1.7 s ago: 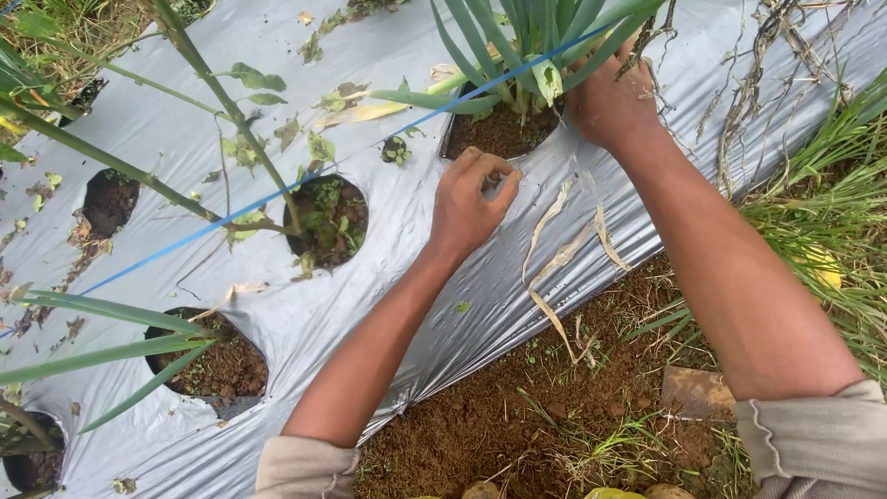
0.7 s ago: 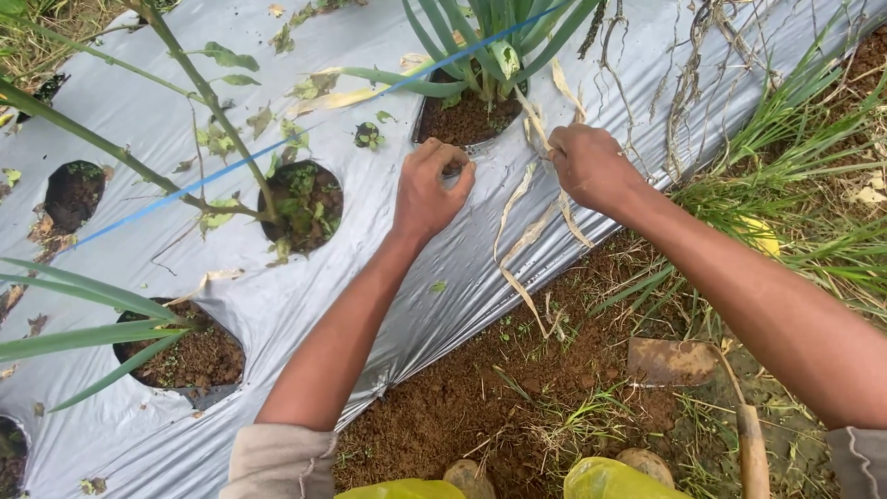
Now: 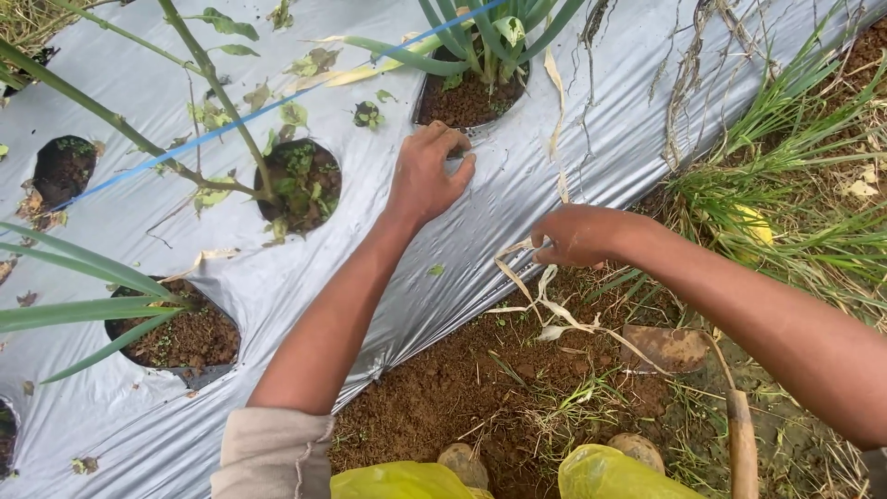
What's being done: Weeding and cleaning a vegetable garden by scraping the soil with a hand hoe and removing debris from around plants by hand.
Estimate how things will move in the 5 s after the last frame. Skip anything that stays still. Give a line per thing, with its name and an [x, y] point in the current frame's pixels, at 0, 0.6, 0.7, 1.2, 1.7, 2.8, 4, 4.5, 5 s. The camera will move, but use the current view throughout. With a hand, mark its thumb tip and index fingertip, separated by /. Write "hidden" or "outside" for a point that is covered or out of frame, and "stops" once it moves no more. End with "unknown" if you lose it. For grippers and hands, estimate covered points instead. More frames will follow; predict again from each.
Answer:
long withered onion leaf: [561, 312] [577, 328] stops
withered onion leaf: [556, 94] [560, 62] [557, 62] [544, 95] [511, 250] [498, 280] stops
left hand: [470, 158]/[467, 151] [479, 166]/[469, 149] [479, 167]/[469, 150] [481, 171]/[470, 153] [471, 160]/[463, 152] [441, 29]/[440, 31] [442, 142]/[449, 133] [419, 42]/[426, 12] [407, 58]/[411, 50]
right hand: [543, 257]/[547, 250] [553, 69]/[583, 56] [555, 70]/[569, 64] [557, 140]/[562, 154] [521, 256]/[538, 262] [510, 203]/[521, 181] [510, 205]/[524, 188] [509, 200]/[522, 178] [509, 200]/[522, 177]

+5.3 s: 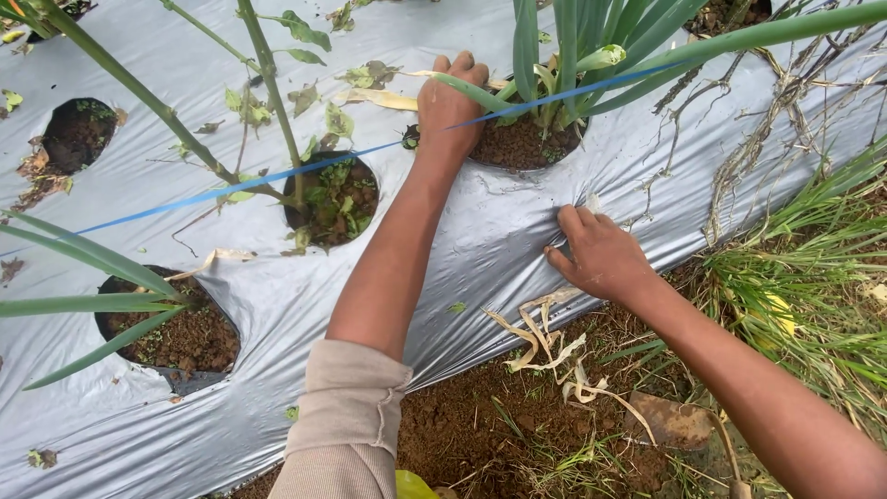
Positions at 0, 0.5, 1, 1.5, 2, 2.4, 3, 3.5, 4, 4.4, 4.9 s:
dried vine strand: [676, 114] [676, 114] [676, 114] [676, 114] [676, 114] [676, 114] [676, 114] [676, 114] [676, 114] [676, 114] [660, 183]
withered onion leaf: [518, 330] [518, 330] [518, 330] [518, 330] [518, 330] [518, 330] [518, 330] [518, 330] [555, 360] [554, 380] [554, 380]
yellow-green onion leaf: [504, 91] [472, 105] [455, 116] stops
left hand: [470, 88]/[472, 100] [416, 105]/[431, 93] [421, 136]/[425, 126] [480, 81]/[487, 65] [486, 104]/[487, 112] [459, 100]/[469, 108] [500, 196]/[504, 194] [528, 302]/[537, 296] [529, 395]/[562, 364] [586, 351]/[603, 338] [643, 179]/[656, 150]
right hand: [545, 253]/[562, 232] [545, 256]/[561, 235] [544, 258]/[561, 241] [545, 254]/[558, 234] [544, 249]/[560, 237] [543, 251]/[559, 236] [541, 261]/[562, 241] [602, 242]/[607, 231] [587, 260]/[589, 268] [673, 156]/[682, 126] [629, 286]/[606, 304]

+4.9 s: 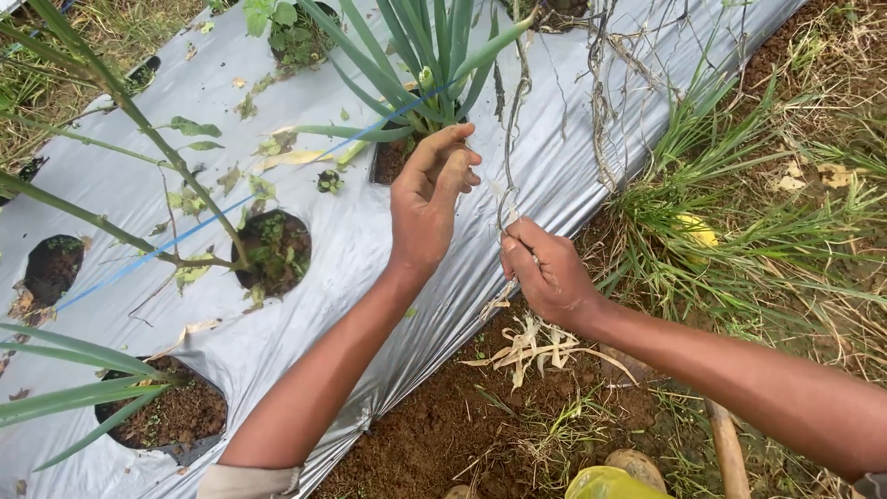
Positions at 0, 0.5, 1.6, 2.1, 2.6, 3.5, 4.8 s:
dried vine strand: [510, 152] [505, 108] hidden hidden hidden hidden hidden
left hand: [458, 153]/[467, 129] [460, 114]/[473, 96] unknown
right hand: [511, 240]/[502, 262] [514, 184]/[500, 200] unknown

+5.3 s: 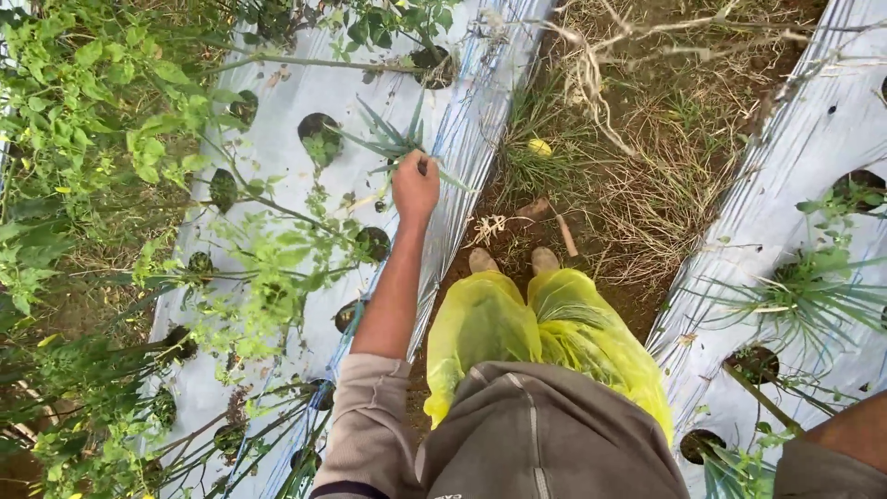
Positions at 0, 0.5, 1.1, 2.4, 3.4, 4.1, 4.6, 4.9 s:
blue plastic twine: [425, 157] [443, 147] [428, 124] [346, 224] [480, 234] [480, 203] [470, 210] [495, 191]
dried vine piece: hidden hidden [578, 187] [493, 249] [521, 234] [566, 194] [705, 154] [591, 270]
left hand: [431, 163]/[431, 170] [455, 158]/[434, 141] [442, 139]/[427, 124] [349, 232]/[344, 216] [481, 253]/[446, 226] [489, 227]/[469, 208] [473, 219]/[474, 210] [496, 192]/[489, 183]

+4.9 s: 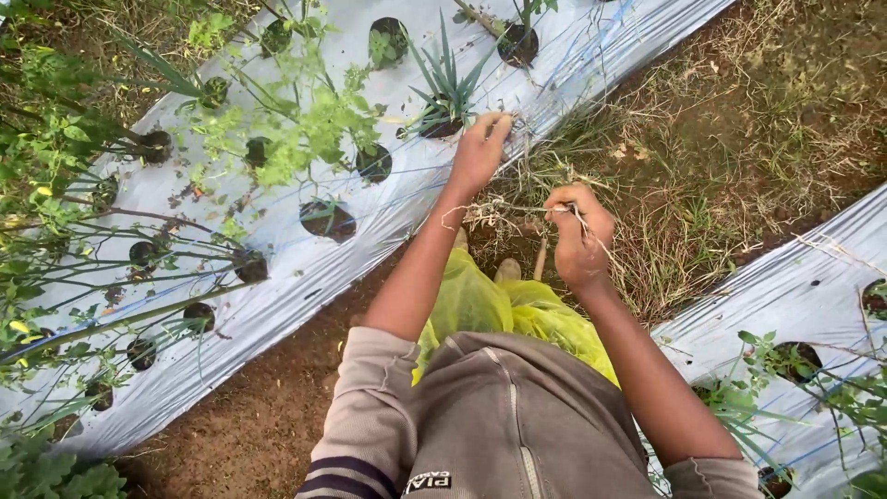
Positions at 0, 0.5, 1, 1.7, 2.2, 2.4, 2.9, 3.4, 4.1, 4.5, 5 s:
blue plastic twine: [510, 122] [499, 106] [497, 110] [474, 80] [457, 74] [445, 62] [489, 108] [462, 70] outside [465, 53] [466, 62]
tangled dried vines: [534, 118] [534, 118] [501, 103] [498, 69] [526, 100] [527, 134] [538, 143] [519, 181] [557, 214] [492, 184] hidden
left hand: [510, 117]/[509, 115] [498, 116]/[498, 103] [494, 114]/[499, 108] [479, 92]/[482, 96] [458, 81]/[461, 90] [440, 67]/[442, 76] [508, 111]/[501, 120] [461, 68]/[461, 81] [427, 6]/[422, 23] [467, 56]/[466, 77] [465, 70]/[448, 90]
right hand: [561, 203]/[546, 202] [564, 252]/[526, 206] [511, 129]/[514, 125] [543, 117]/[533, 114] [575, 169]/[567, 174] [584, 228]/[578, 232] [572, 219]/[568, 219] [563, 272]/[560, 272] [592, 296]/[586, 298] [506, 224]/[523, 201] [507, 41]/[517, 34]

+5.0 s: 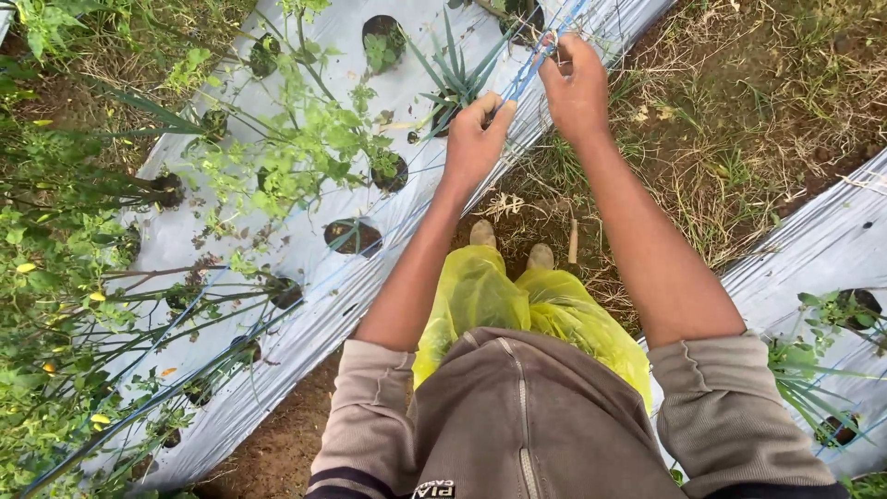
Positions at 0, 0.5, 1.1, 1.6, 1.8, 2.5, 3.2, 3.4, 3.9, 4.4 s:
blue plastic twine: [510, 96] [473, 74] [466, 69] [485, 79] [484, 79] [473, 82] [465, 71] [465, 79] [439, 79] [498, 17]
short dried vine twig: [546, 49] [548, 110] [542, 222] hidden hidden hidden hidden hidden hidden hidden
left hand: [509, 103]/[493, 128] [479, 80]/[465, 106] [469, 70]/[449, 95] [481, 89]/[482, 111] [483, 87]/[484, 111] [473, 89]/[467, 112] [464, 77]/[458, 100] [469, 85]/[466, 95] [431, 95]/[429, 74] [517, 64]/[522, 60]
right hand: [548, 59]/[558, 49] [556, 139]/[543, 132] [543, 255]/[552, 232] [552, 58]/[571, 24] [545, 39]/[536, 41] [498, 154]/[509, 136] [509, 177]/[504, 184] [501, 205]/[527, 178] [635, 218]/[664, 206] [713, 221]/[713, 217]

